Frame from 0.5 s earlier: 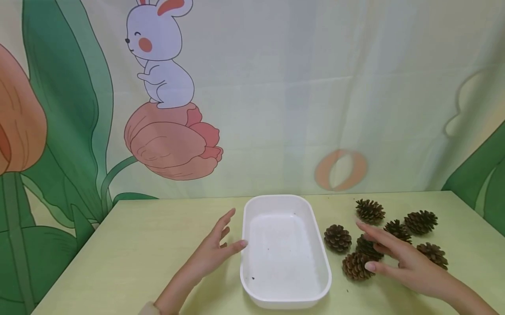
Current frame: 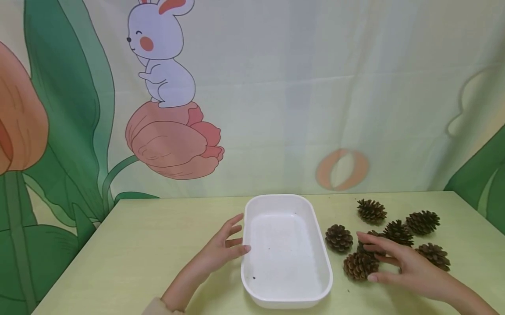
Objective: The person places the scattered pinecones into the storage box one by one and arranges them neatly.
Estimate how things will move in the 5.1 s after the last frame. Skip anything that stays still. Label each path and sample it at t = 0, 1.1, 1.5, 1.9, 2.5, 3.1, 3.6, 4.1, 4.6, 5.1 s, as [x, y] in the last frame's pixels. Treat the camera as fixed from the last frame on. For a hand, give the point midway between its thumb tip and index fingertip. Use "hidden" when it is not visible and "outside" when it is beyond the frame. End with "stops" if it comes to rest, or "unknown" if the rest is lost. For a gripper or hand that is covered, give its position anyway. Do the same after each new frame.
brown pinecone: [361, 266] [360, 266] [355, 265] [350, 260] [339, 250] [308, 254] [287, 265] [271, 275] [266, 280] [265, 282]
right hand: [354, 245] [348, 256] [345, 254] [342, 250] [331, 238] [302, 242] [282, 252] [267, 262] [260, 269] [259, 271]

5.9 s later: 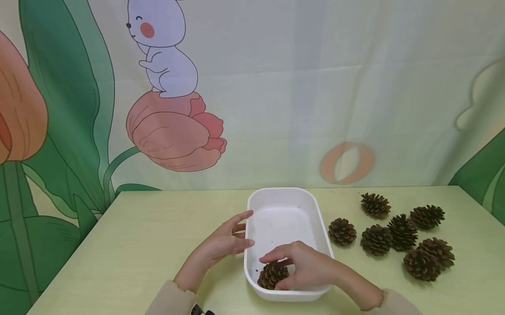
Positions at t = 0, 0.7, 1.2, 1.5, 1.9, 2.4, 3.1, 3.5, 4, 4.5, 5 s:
brown pinecone: [342, 231] [342, 231] [342, 231] [342, 231] [342, 231] [342, 231] [342, 231] [344, 231] [342, 221] [335, 209] [312, 215]
right hand: [267, 266] [274, 258] [295, 237] [306, 226] [321, 212] [329, 211] [329, 217] [329, 220] [332, 211] [328, 200] [308, 206]

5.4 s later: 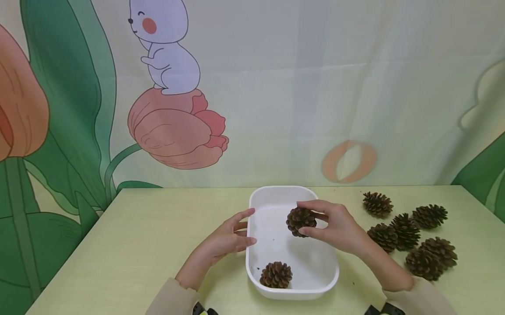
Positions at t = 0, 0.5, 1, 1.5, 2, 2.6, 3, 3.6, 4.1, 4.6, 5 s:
brown pinecone: [301, 222] [290, 232] [285, 238] [280, 243] [278, 246] [274, 249] [271, 251] [266, 254] stops
right hand: [295, 213] [284, 221] [279, 228] [275, 232] [273, 234] [270, 238] [266, 240] [263, 242] [268, 237] [288, 229] [311, 226]

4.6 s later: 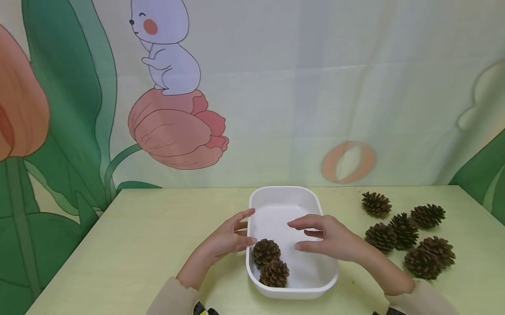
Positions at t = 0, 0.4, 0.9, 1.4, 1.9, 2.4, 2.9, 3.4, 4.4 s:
brown pinecone: [422, 262] [422, 262] [422, 262] [422, 262] [422, 262] [422, 262] [423, 263] [422, 262] [394, 254]
right hand: [288, 229] [311, 226] [340, 228] [367, 228] [391, 235] [401, 246] [402, 253] [403, 252] [378, 244]

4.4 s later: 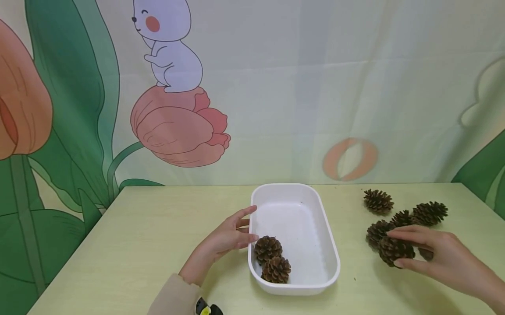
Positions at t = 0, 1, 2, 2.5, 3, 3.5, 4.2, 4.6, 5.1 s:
brown pinecone: [396, 249] [347, 226] [307, 221] [292, 220] [282, 223] [276, 225] [275, 225] [267, 225] [267, 227]
right hand: [380, 241] [337, 219] [300, 212] [287, 212] [278, 214] [273, 216] [273, 216] [270, 217] [275, 215]

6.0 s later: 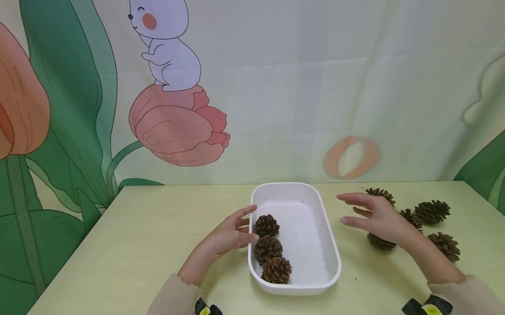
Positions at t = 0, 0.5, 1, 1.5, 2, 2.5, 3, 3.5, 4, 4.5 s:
brown pinecone: [382, 238] [382, 238] [382, 238] [382, 238] [383, 234] [377, 227] [361, 218] [348, 210] [327, 202] [308, 203]
right hand: [332, 204] [360, 209] [372, 215] [370, 222] [370, 222] [366, 215] [353, 205] [341, 198] [323, 192] [306, 194]

